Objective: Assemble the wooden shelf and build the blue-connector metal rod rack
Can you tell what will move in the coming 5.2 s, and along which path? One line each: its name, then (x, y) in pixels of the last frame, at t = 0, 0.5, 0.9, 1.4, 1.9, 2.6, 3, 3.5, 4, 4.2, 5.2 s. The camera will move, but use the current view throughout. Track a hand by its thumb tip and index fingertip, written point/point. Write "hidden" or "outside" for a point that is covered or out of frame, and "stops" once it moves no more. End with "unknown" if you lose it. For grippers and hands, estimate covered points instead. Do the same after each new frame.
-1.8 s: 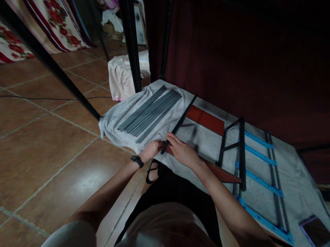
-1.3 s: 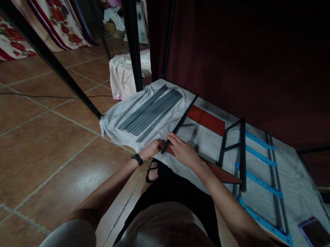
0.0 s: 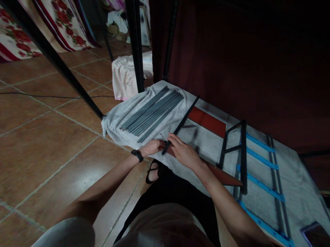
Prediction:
black-framed shelf with red-brown wooden boards: (207, 146) (207, 146) (207, 146) (207, 146) (206, 147) (205, 147) (202, 148) (197, 147) (196, 148) (197, 147) (199, 146)
left hand: (162, 149)/(164, 150) (162, 149)/(164, 150) (162, 149)/(163, 150) (162, 148)/(164, 150) (161, 137)/(163, 137) (161, 138)/(162, 138) (162, 141)/(163, 142) (161, 138)/(163, 141) (163, 137)/(166, 141) (163, 137)/(166, 140) (166, 138)/(169, 142)
right hand: (174, 149)/(166, 138) (174, 148)/(166, 139) (174, 148)/(166, 139) (174, 148)/(166, 138) (175, 149)/(169, 136) (175, 148)/(168, 135) (175, 148)/(168, 135) (174, 147)/(174, 138) (174, 148)/(171, 140) stops

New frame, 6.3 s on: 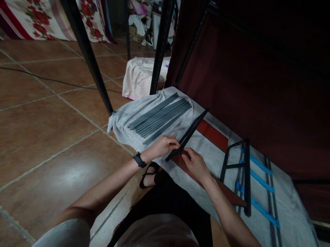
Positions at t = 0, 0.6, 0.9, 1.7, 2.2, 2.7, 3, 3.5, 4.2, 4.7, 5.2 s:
black-framed shelf with red-brown wooden boards: (209, 160) (212, 159) (214, 160) (218, 158) (220, 157) stops
right hand: (184, 156)/(181, 152) (184, 155)/(180, 144) stops

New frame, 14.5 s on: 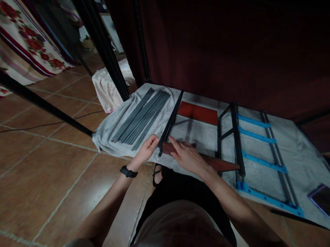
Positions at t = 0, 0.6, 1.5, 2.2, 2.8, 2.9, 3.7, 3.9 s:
black-framed shelf with red-brown wooden boards: (199, 134) (202, 131) (203, 131) (203, 134) (205, 136) (205, 136) (202, 133) (202, 134)
right hand: (173, 153)/(169, 138) (255, 172)/(249, 165) (246, 168)/(240, 166) (243, 168)/(240, 170) (245, 168)/(240, 168) (245, 168)/(239, 168) (245, 170)/(240, 171) (245, 170)/(240, 171)

